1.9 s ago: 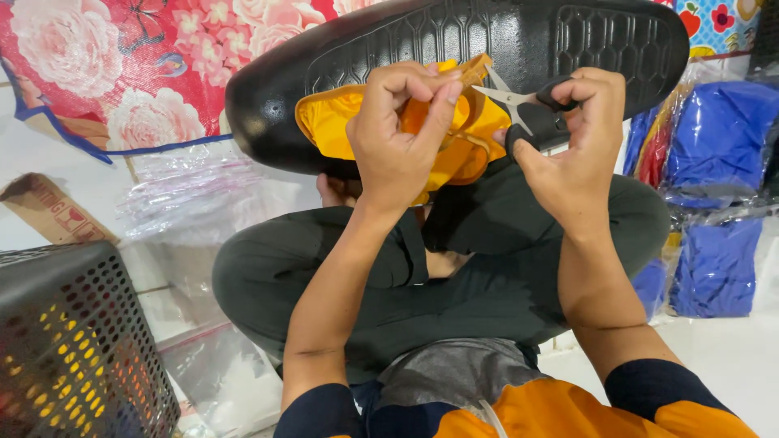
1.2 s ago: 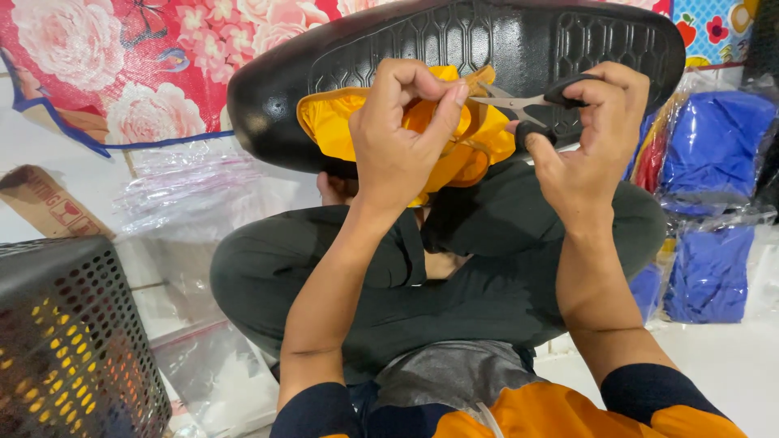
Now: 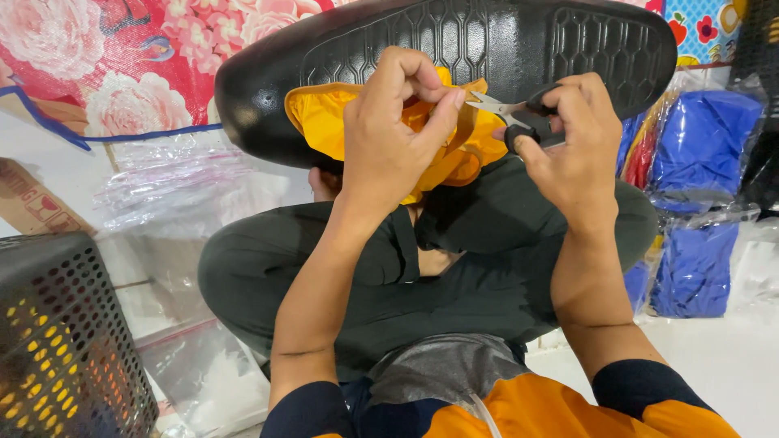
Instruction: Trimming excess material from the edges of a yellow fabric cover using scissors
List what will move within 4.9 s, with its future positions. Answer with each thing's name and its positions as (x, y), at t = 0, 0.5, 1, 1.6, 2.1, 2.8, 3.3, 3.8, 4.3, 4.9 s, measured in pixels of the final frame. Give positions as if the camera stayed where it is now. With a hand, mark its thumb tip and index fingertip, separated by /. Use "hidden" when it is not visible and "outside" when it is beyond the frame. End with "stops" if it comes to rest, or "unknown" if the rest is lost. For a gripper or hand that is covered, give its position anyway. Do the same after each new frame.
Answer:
yellow fabric seat cover: (431, 141) (426, 142) (437, 144) (433, 158) (422, 149) (431, 150) (439, 142) (451, 108) (438, 156) (438, 182)
black-handled scissors: (516, 114) (515, 112) (522, 114) (556, 73) (533, 76) (520, 87) stops
left hand: (454, 96)/(432, 84) (452, 98)/(427, 82) (449, 100)/(423, 84) (450, 99)/(422, 89) (448, 98)/(424, 93) (477, 124)/(477, 99) (482, 157)/(479, 108) (464, 118)/(468, 121) (465, 126)/(463, 114) (459, 140)/(482, 114)
right hand: (522, 136)/(540, 110) (522, 122)/(545, 109) (539, 122)/(550, 106) (546, 86)/(584, 95) (526, 99)/(550, 96) (501, 133)/(506, 109) (521, 128)/(521, 115) (507, 122)/(527, 134) (517, 142)/(527, 106) (497, 156)/(494, 130)

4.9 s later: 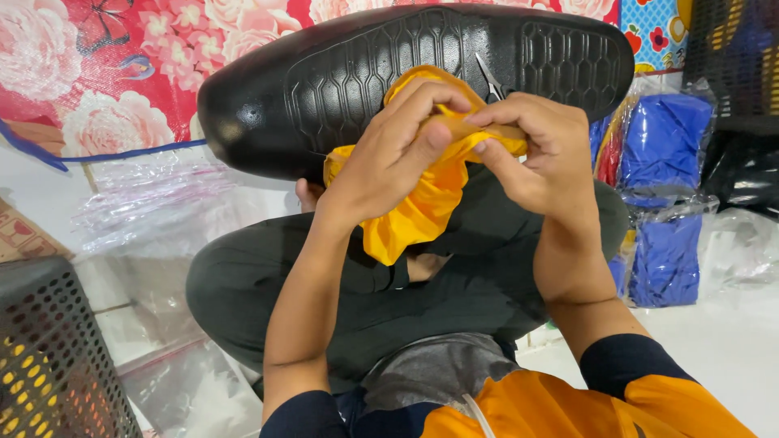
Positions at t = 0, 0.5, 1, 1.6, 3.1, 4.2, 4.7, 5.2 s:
yellow fabric seat cover: (426, 176) (423, 178) (421, 175) (416, 175) (422, 145) (403, 136) stops
black-handled scissors: (494, 88) (494, 88) (494, 88) (494, 88) (501, 95) (493, 115) (484, 116) (485, 117)
left hand: (447, 130)/(464, 109) (444, 141)/(444, 114) (435, 137)/(433, 118) (456, 150)/(450, 140) (440, 117)/(431, 91) (428, 108)/(396, 81) (431, 113)/(401, 80) (430, 117)/(400, 82)
right hand: (479, 151)/(475, 126) (480, 148)/(473, 117) (496, 148)/(481, 129) (492, 141)/(486, 135) (510, 109)/(524, 109) (491, 143)/(536, 100) (491, 139)/(528, 101) (495, 131)/(528, 103)

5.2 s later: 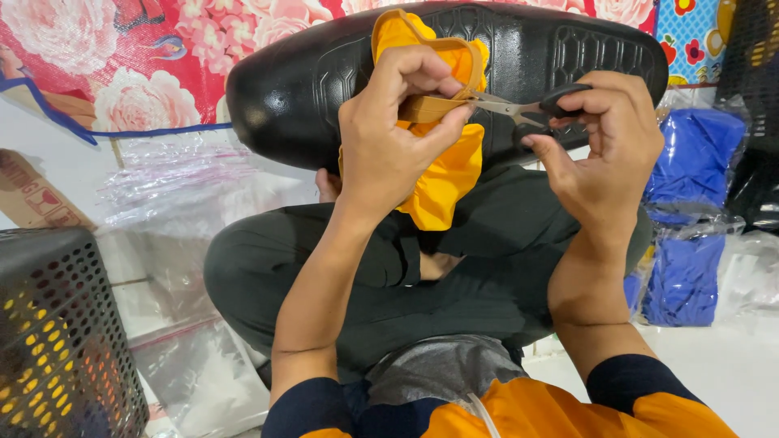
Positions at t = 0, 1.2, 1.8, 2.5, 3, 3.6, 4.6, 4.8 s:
yellow fabric seat cover: (436, 134) (438, 132) (442, 132) (437, 120) (429, 110) (412, 76) (373, 76) (398, 79)
black-handled scissors: (526, 113) (571, 95) (554, 71) (522, 85) stops
left hand: (466, 111)/(441, 72) (460, 112)/(435, 70) (457, 105)/(443, 69) (433, 74)/(429, 54) (436, 101)/(427, 74) (329, 61)/outside (132, 19)/(21, 10) (215, 41)/outside
right hand: (527, 131)/(565, 103) (568, 113)/(607, 93) (557, 91)/(574, 83) (514, 82)/(516, 86) (420, 151)/(446, 143) (544, 104)/(554, 70) (699, 63)/(731, 53) (673, 75)/(709, 56)

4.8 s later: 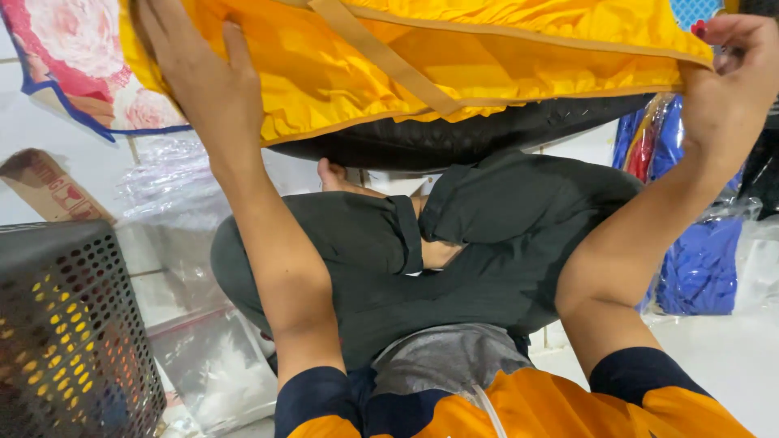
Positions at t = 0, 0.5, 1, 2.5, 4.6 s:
yellow fabric seat cover: (402, 58) (411, 84) (409, 105) (326, 75) (349, 91)
left hand: (230, 28)/outside (269, 92)/(227, 30) (243, 80)/(214, 51) (259, 60)/(204, 30) (348, 155)/(355, 142)
right hand: (682, 47)/(717, 24) (598, 98)/(611, 86) (585, 131)/(592, 115) (541, 110)/(540, 93) (561, 115)/(557, 109)

